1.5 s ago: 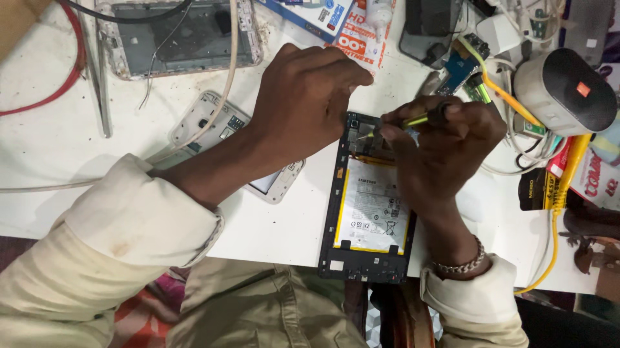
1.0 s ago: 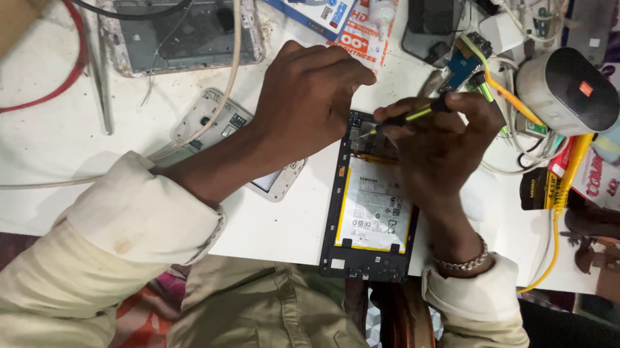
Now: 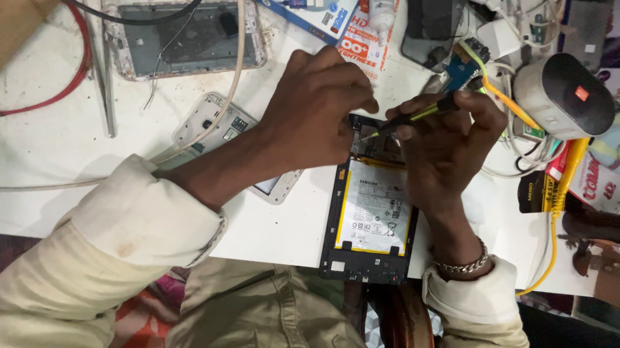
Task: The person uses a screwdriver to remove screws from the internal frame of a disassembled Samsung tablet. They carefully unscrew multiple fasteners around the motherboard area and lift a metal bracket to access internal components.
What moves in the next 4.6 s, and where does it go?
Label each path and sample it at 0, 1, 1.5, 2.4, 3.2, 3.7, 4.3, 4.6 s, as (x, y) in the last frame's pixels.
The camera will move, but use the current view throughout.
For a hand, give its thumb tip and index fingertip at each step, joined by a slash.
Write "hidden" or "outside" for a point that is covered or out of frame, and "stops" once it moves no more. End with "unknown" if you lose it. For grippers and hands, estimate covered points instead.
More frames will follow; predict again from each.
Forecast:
black and green precision screwdriver: (418, 116) (445, 111) (426, 111) (422, 111) (407, 123) (399, 127) (429, 113) (444, 112)
left hand: (335, 127)/(366, 114) (349, 137)/(351, 132) (353, 112)/(356, 108) (356, 108)/(357, 106) (354, 111)/(357, 107) (343, 140)/(360, 121) (345, 149)/(362, 139) (340, 134)/(348, 137)
right hand: (401, 124)/(455, 103) (433, 119)/(501, 100) (410, 116)/(473, 98) (408, 117)/(466, 100) (385, 130)/(442, 104) (390, 140)/(425, 111) (402, 122)/(471, 101) (415, 117)/(493, 103)

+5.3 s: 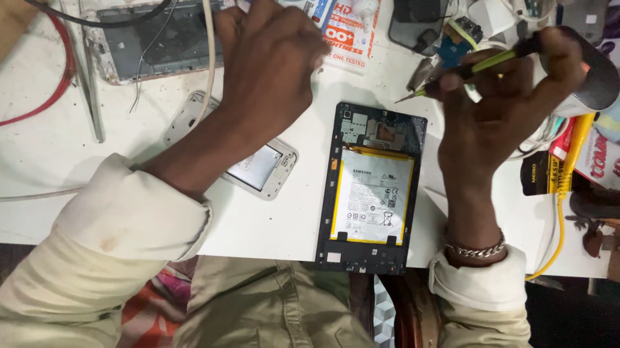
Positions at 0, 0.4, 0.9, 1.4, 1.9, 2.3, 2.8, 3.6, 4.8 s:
black and green precision screwdriver: (471, 70) (452, 79) (421, 94) (415, 99) (467, 83) (445, 85) (447, 85) (443, 99) (426, 93)
left hand: (306, 59)/(322, 60) (356, 136)/(363, 100) (339, 148)/(354, 120) (332, 152)/(354, 120) (334, 144)/(355, 118) (352, 172)/(364, 128) (360, 169)/(368, 115) (361, 155)/(361, 137) (337, 160)/(353, 141)
right hand: (445, 77)/(534, 56) (431, 92)/(494, 50) (401, 105)/(457, 69) (394, 108)/(452, 74) (456, 86)/(506, 48) (436, 80)/(480, 45) (444, 79)/(461, 56) (448, 78)/(483, 75) (415, 82)/(464, 69)

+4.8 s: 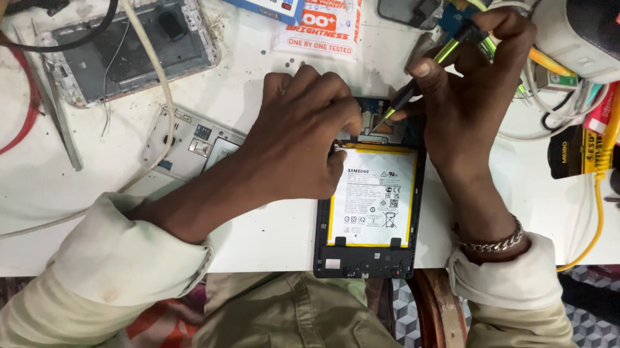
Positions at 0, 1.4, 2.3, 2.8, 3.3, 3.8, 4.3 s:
black and green precision screwdriver: (426, 72) (382, 80) (405, 82) (419, 75) (417, 76) (416, 86) (413, 82)
opened Samsung tablet: (370, 189) (375, 199) (378, 199) (377, 202) (378, 201) (379, 202) (381, 207)
left hand: (331, 157)/(345, 136) (339, 159)/(359, 123) (338, 163)/(359, 107) (328, 160)/(354, 109) (332, 159)/(357, 113) (332, 161)/(357, 118) (339, 147)/(351, 116)
right hand: (413, 60)/(473, 38) (384, 55)/(390, 22) (435, 34)/(446, 13) (447, 32)/(467, 20) (437, 41)/(456, 26) (441, 47)/(454, 46) (433, 42)/(452, 41)

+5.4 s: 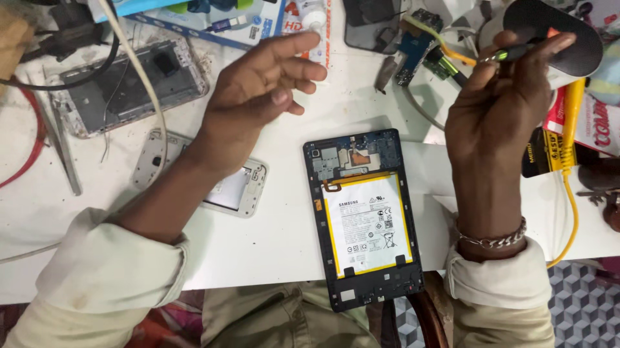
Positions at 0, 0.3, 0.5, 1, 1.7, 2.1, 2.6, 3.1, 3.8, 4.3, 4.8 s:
black and green precision screwdriver: (506, 55) (496, 54) (493, 56) (442, 78) (400, 104) (396, 110) (391, 110) (392, 110) (373, 121) (362, 122) (370, 129)
opened Samsung tablet: (362, 218) (362, 218) (356, 214) (365, 214) (362, 205) (364, 205) (362, 204) (363, 203) (365, 207) (370, 212) (359, 205)
left hand: (285, 101)/(309, 43) (290, 170)/(324, 139) (304, 197)/(335, 145) (316, 196)/(338, 140) (327, 177)/(322, 143) (324, 167)/(317, 149) (322, 167)/(315, 151) (319, 166)/(317, 150) (325, 163)/(324, 148) (311, 152)/(320, 151) (303, 133)/(315, 129)
right hand: (549, 53)/(551, 33) (537, 56)/(543, 39) (533, 55)/(541, 37) (467, 58)/(493, 46) (392, 108)/(452, 84) (388, 106)/(445, 96) (381, 114)/(438, 98) (382, 113)/(438, 98) (352, 131)/(396, 109) (353, 134)/(378, 110) (346, 141)/(405, 110)

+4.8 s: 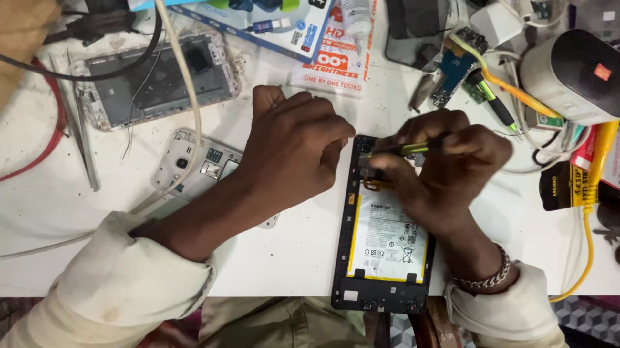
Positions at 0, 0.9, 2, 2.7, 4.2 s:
black and green precision screwdriver: (407, 149) (405, 135) (337, 235) (293, 245) (404, 115)
opened Samsung tablet: (386, 226) (375, 222) (369, 221) (380, 216) (381, 229)
left hand: (331, 144)/(345, 141) (327, 140)/(339, 137) (331, 145)/(336, 141) (321, 116)/(332, 117) (347, 191)/(353, 124)
right hand: (377, 158)/(450, 135) (376, 150)/(438, 125) (379, 157)/(369, 144) (306, 241)/(299, 234) (391, 132)/(440, 83)

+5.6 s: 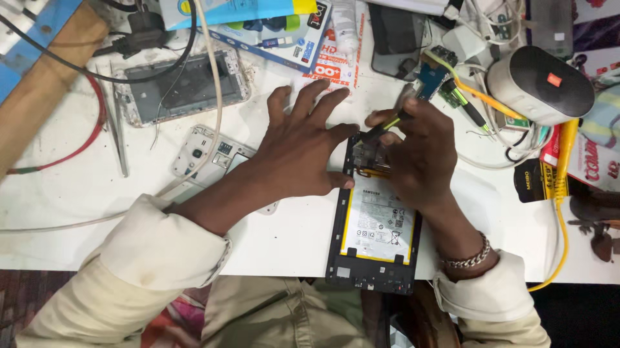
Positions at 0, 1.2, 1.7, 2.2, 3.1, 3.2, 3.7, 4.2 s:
black and green precision screwdriver: (386, 127) (396, 123) (385, 128) (389, 136) (395, 129) (400, 130) (396, 133) (381, 145)
left hand: (347, 188)/(351, 133) (340, 154)/(342, 151) (334, 149)/(343, 150) (282, 38)/(284, 26) (309, 76)/(315, 67) (314, 81)/(321, 75) (355, 195)/(379, 97) (357, 187)/(374, 80)
right hand: (388, 139)/(408, 104) (379, 133)/(430, 102) (385, 139)/(415, 111) (383, 150)/(420, 126) (393, 141)/(431, 119) (391, 138)/(439, 114) (379, 143)/(436, 117) (379, 158)/(414, 142)

